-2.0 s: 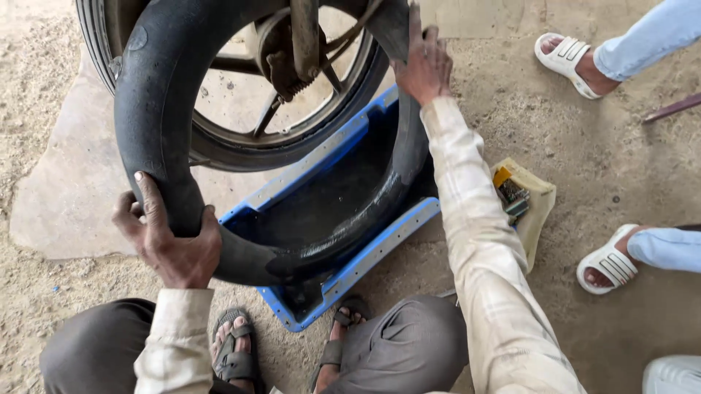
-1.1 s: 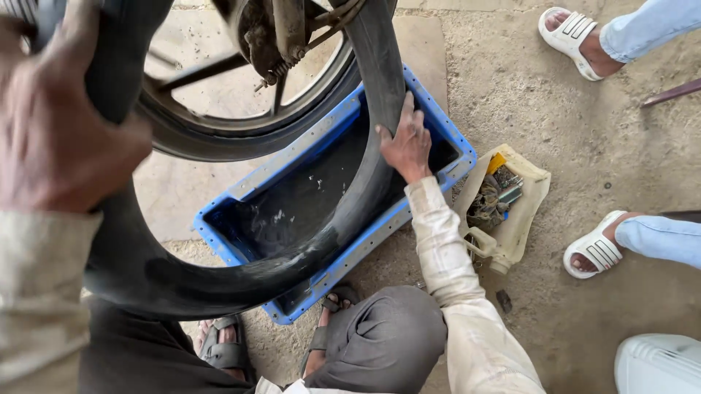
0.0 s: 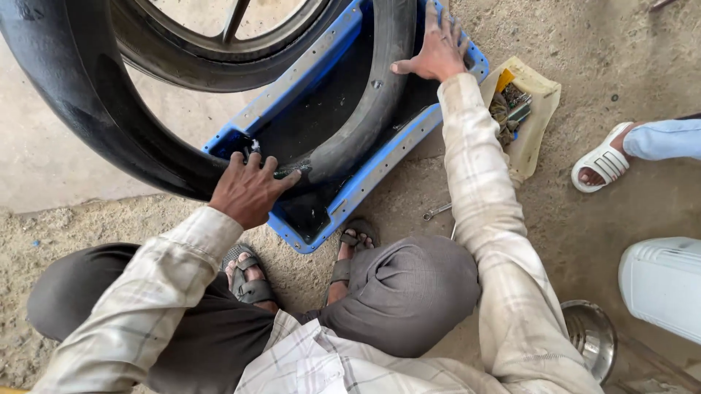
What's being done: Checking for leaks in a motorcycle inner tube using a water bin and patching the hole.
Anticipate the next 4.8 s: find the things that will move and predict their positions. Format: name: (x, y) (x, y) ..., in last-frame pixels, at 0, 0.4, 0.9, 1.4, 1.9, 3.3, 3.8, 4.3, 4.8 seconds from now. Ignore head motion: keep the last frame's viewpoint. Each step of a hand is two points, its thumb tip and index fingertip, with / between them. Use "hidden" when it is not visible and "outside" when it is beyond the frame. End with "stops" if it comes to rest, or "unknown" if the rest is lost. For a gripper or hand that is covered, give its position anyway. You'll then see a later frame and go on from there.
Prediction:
black rubber inner tube: (208, 178) (214, 164) (215, 162) (216, 159) (215, 157) (211, 154) (209, 151) (206, 157) (267, 166)
left hand: (265, 195)/(296, 172) (286, 170)/(304, 155) (290, 165)/(302, 149) (289, 161)/(300, 147) (291, 159)/(299, 145) (288, 156)/(299, 143) (288, 155)/(299, 141) (285, 169)/(302, 143) (193, 46)/outside
right hand: (394, 69)/(433, 1) (391, 68)/(434, 3) (390, 66)/(428, 9) (387, 64)/(428, 8) (387, 62)/(428, 7) (385, 57)/(427, 4) (386, 54)/outside (393, 58)/(437, 1) outside

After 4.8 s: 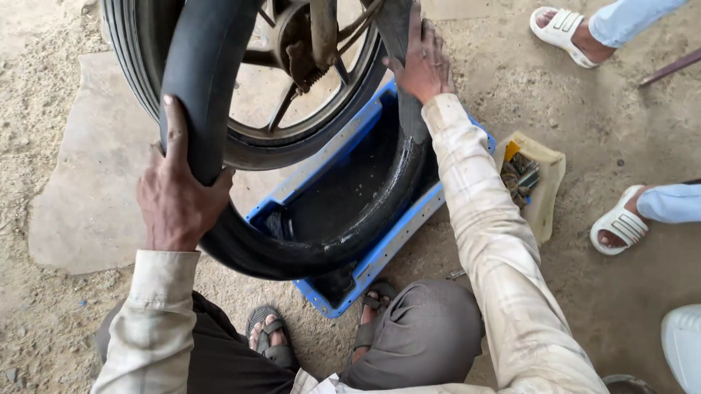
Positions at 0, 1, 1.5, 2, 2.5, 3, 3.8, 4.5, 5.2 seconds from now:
black rubber inner tube: (285, 259) (275, 253) (286, 252) (268, 243) (228, 213) (232, 205) stops
left hand: (227, 165)/(153, 90) (235, 84)/outside (197, 91)/outside (259, 162)/(252, 110) (282, 233)/(310, 219) (292, 219)/(311, 208) (295, 217)/(306, 205) stops
right hand: (388, 61)/(422, 3) (386, 145)/(431, 111) (404, 94)/(428, 42) (386, 134)/(425, 91) (408, 142)/(445, 84) (404, 137)/(439, 92) (402, 132)/(438, 89) stops

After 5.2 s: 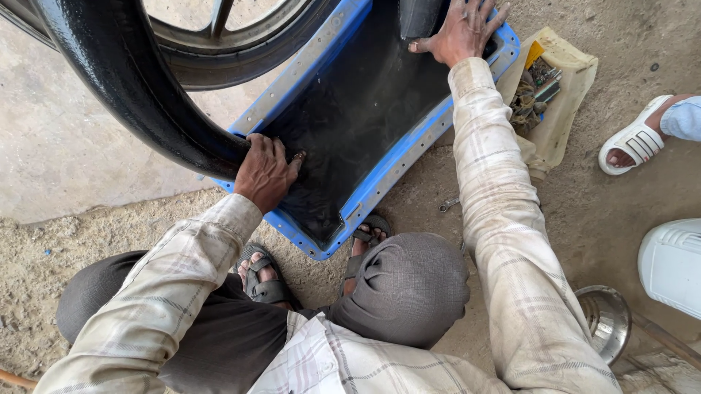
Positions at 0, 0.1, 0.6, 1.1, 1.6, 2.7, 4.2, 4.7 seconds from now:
black rubber inner tube: (208, 151) (209, 150) (209, 150) (206, 148) (302, 178) (288, 188) (247, 171) (243, 171)
left hand: (284, 167)/(299, 149) (285, 167)/(300, 148) (285, 167)/(299, 150) (284, 169)/(303, 150) (274, 173)/(233, 152) outside (319, 180)/(342, 164) (318, 181)/(339, 164)
right hand: (411, 44)/outside (411, 44)/outside (411, 42)/outside (417, 45)/outside (426, 18)/outside (424, 53)/(468, 35) (422, 57)/(466, 1) (420, 56)/outside

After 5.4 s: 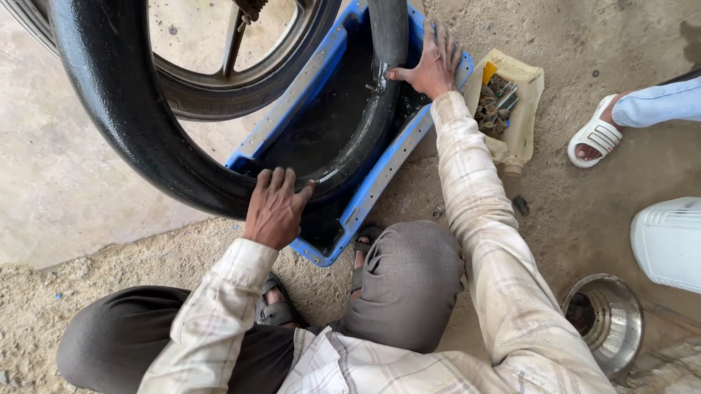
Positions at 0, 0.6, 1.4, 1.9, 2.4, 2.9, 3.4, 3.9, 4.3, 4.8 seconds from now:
black rubber inner tube: (225, 194) (257, 184) (265, 202) (224, 181) (218, 178) (211, 174) (233, 178) (244, 175) (247, 179) (251, 174)
cut-open cream plastic jug of tools: (505, 107) (505, 107) (505, 107) (505, 107) (505, 107) (505, 107) (505, 107) (505, 107) (505, 107) (494, 95)
left hand: (291, 204)/(315, 182) (224, 152)/(121, 148) (189, 42)/outside (293, 180)/(317, 160) (296, 173)/(316, 156) (285, 200)/(312, 158) (297, 197)/(305, 155) (315, 167)/(311, 144) (318, 164)/(311, 151) (321, 164)/(315, 142)
right hand: (388, 77)/(432, 18) outside (372, 55)/(404, 33) (383, 63)/(410, 4) (373, 68)/(397, 61) (380, 67)/(406, 56) (394, 84)/(416, 61) (422, 156)/(443, 141) (432, 186)/(451, 179) (480, 131)/(469, 130)

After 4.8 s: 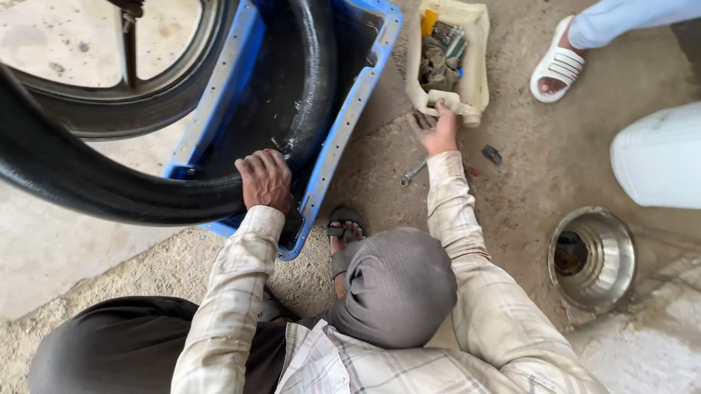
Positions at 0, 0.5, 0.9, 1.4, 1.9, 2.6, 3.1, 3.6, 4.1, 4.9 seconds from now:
black rubber inner tube: (203, 201) (203, 204) (199, 194) (205, 207) (267, 188) (186, 205) (215, 200) (216, 204) (216, 204) (194, 201)
cut-open cream plastic jug of tools: (447, 60) (461, 79) (494, 202) (499, 236) stops
left hand: (277, 173)/(263, 153) (280, 184)/(272, 169) (282, 185)/(268, 157) (282, 191)/(272, 170) (281, 212)/(263, 188) (263, 184)/(248, 140) (272, 172)/(262, 144) (277, 171)/(268, 158) (275, 173)/(264, 157) (275, 190)/(259, 148)
right hand: (442, 101)/(431, 101) (457, 126)/(453, 125) (491, 247)/(482, 245) (441, 235)/(453, 224) (311, 131)/(331, 115) (324, 82)/(305, 70) (322, 91)/(311, 81) (320, 97)/(306, 87) (320, 100)/(305, 90) (323, 94)/(312, 87)

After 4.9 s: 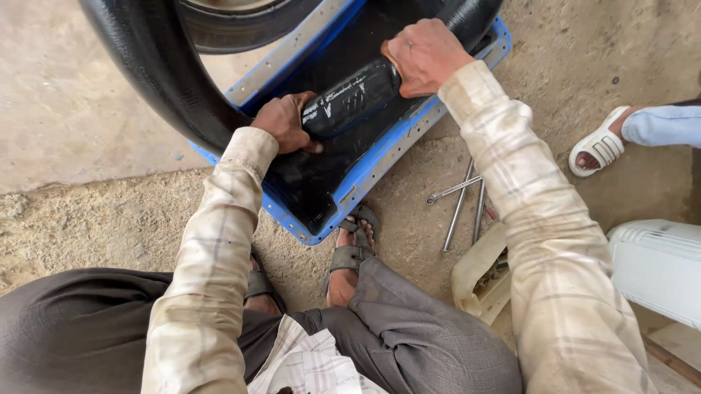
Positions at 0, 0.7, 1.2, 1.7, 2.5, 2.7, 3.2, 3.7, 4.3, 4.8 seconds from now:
black rubber inner tube: (230, 129) (238, 143) (367, 131) (403, 95) (390, 97) (385, 99) (387, 98) (403, 132) (447, 154) (339, 90)
small green and white box: (493, 257) (493, 257) (493, 257) (493, 257) (480, 267) (485, 260) (495, 258) (504, 267) (526, 289) (526, 289)
thin matchstick: hidden hidden hidden hidden hidden hidden hidden hidden (505, 158) (434, 132)
left hand: (318, 151)/(315, 100) (359, 142)/(346, 85) (348, 171)/(342, 126) (347, 173)/(347, 137) (336, 170)/(334, 136) (332, 172)/(330, 137) (331, 175)/(332, 140) (372, 192)/(375, 145) (437, 234)/(424, 118) (316, 148)/(330, 25)
right hand: (408, 72)/(401, 60) (430, 71)/(417, 51) (406, 142)/(399, 80) (417, 213)/(437, 198) (475, 299)/(473, 296) (474, 289)/(475, 282) (481, 265)/(484, 263) (495, 250)/(500, 251) (485, 177)/(502, 164) (452, 141)/(459, 135)

